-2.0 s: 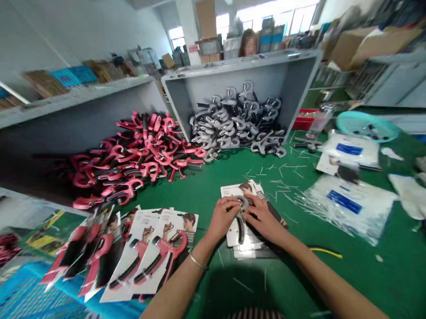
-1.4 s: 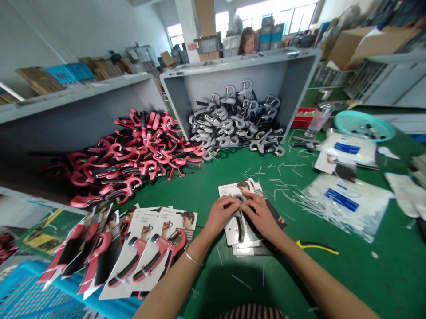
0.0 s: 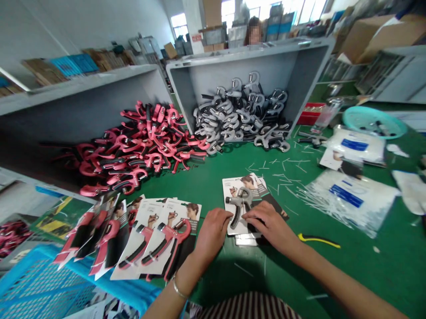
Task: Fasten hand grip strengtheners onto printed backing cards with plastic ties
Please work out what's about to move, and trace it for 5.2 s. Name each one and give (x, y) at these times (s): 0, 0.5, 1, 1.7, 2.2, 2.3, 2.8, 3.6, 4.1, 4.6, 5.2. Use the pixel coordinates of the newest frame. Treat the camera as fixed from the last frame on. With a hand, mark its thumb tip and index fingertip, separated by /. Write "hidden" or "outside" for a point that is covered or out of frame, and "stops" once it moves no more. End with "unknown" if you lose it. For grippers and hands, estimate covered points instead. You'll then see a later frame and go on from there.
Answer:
grey hand grip strengthener: (240, 205) (246, 205) (246, 206) (246, 205) (246, 204) stops
left hand: (228, 220)/(233, 217) (241, 223)/(242, 217) (242, 224)/(243, 216) (241, 225)/(242, 215) (240, 224)/(240, 218) (241, 222)/(240, 218) (250, 232)/(243, 214) (245, 223)/(248, 223) (248, 225)/(250, 227) (249, 227)/(252, 230) (246, 231)/(244, 221)
right hand: (246, 219)/(243, 220) (253, 220)/(256, 223) (250, 221)/(254, 225) (246, 222)/(250, 225) (243, 224)/(247, 223) (243, 224)/(247, 222) (250, 219)/(248, 217) (252, 223)/(251, 222) (254, 224)/(257, 227) (253, 225)/(254, 227) (252, 224)/(251, 228)

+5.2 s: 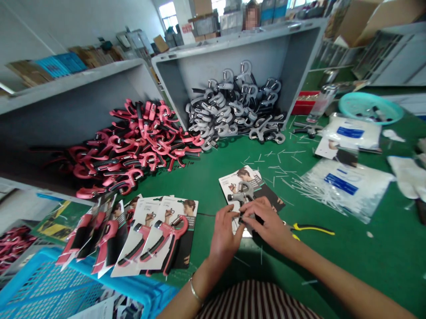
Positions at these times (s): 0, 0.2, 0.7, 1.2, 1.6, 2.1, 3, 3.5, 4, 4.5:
grey hand grip strengthener: (242, 196) (238, 195) (240, 194) (233, 196) (247, 198) (250, 203) (240, 191) (219, 174) (227, 187) (181, 201)
printed backing card: (244, 198) (240, 196) (241, 196) (232, 198) (244, 194) (251, 200) (239, 194) (219, 177) (231, 196) (183, 204)
yellow and black cutting pliers: (306, 229) (306, 229) (306, 229) (322, 248) (291, 237) (281, 228) (268, 241) (245, 219) (246, 233) (303, 223)
left hand: (241, 224)/(238, 214) (231, 217)/(231, 211) (228, 212)/(224, 205) (221, 203)/(215, 197) (234, 204)/(227, 193) (237, 213)/(234, 199) (229, 195)/(224, 191) (219, 194)/(216, 187) (228, 202)/(224, 192) (174, 208)/(167, 196)
right hand: (246, 217)/(245, 221) (249, 217)/(248, 222) (271, 228)/(271, 214) (325, 240)/(303, 239) (287, 238)/(265, 227) (278, 231)/(266, 235) (281, 247)/(271, 240) (244, 223)/(243, 210) (241, 231)/(239, 228) (297, 230)/(296, 228)

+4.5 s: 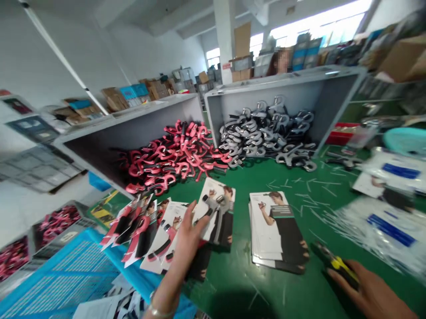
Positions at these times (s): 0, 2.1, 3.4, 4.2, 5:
grey hand grip strengthener: (216, 210) (213, 234) stops
printed backing card: (215, 213) (211, 236) stops
yellow and black cutting pliers: (338, 265) (368, 271) stops
printed backing card: (276, 226) (276, 226) (259, 243) (259, 240) (267, 248)
white plastic tie: hidden (280, 234) (290, 221) (273, 233) (270, 237)
right hand: (330, 274)/(328, 271) (293, 241)/(289, 247) (278, 223)/(276, 225) (263, 234)/(260, 236) (273, 235)/(269, 235)

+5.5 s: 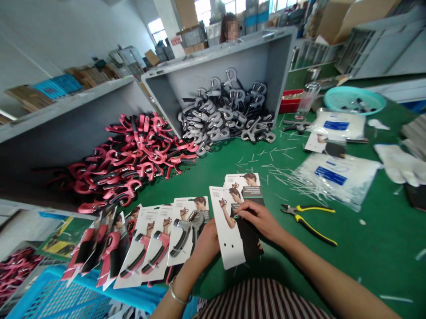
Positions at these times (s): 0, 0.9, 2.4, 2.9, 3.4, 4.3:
printed backing card: (235, 226) (231, 221) (240, 207) (238, 219) (251, 225) (272, 243)
white plastic tie: hidden hidden hidden (282, 150) (265, 195) (258, 201)
right hand: (240, 212)/(237, 213) (235, 222)/(233, 217) (285, 159)/(284, 162) (286, 152)/(288, 153) (265, 198)/(265, 194) (252, 203)/(254, 205)

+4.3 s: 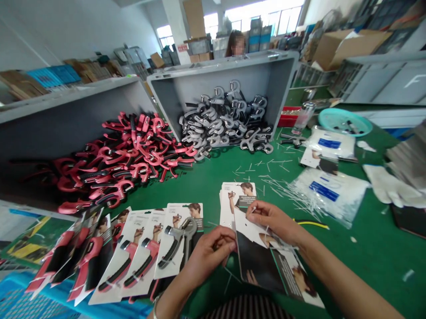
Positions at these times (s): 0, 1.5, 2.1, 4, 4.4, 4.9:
printed backing card: (270, 260) (252, 266) (254, 262) (272, 249) (233, 235) (232, 220)
grey hand grip strengthener: hidden hidden hidden (254, 237) (240, 217) (235, 215)
white plastic tie: (256, 214) (241, 219) (241, 216) hidden hidden hidden
left hand: (234, 245)/(237, 241) (227, 235)/(233, 231) (231, 236)/(233, 233) (233, 237)/(246, 222) (225, 217)/(230, 204) (221, 206)/(230, 196)
right hand: (250, 216)/(252, 217) (240, 222)/(241, 222) (240, 221)/(240, 221) (252, 213)/(248, 218) (253, 232)/(247, 210) (247, 225)/(245, 214)

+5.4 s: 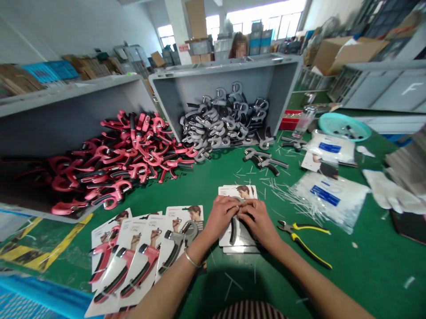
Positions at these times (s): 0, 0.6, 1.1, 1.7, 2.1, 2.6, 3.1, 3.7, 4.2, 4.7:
printed backing card: (239, 222) (239, 222) (239, 222) (239, 222) (239, 226) (234, 223) (230, 225) (234, 224) stops
left hand: (239, 208)/(244, 207) (238, 212)/(242, 211) (239, 214)/(242, 213) (242, 221)/(244, 223) (239, 241)/(228, 225) (219, 235)/(226, 232) (221, 235)/(223, 237) (229, 235)/(229, 230) (230, 236)/(231, 226) (228, 236)/(229, 235)
right hand: (240, 214)/(240, 216) (241, 222)/(242, 227) (241, 220)/(241, 225) (244, 213)/(241, 205) (249, 223)/(245, 221) (236, 237)/(234, 239) (235, 233)/(231, 236) (243, 234)/(245, 239) (240, 236)/(241, 240) (234, 238)/(236, 240)

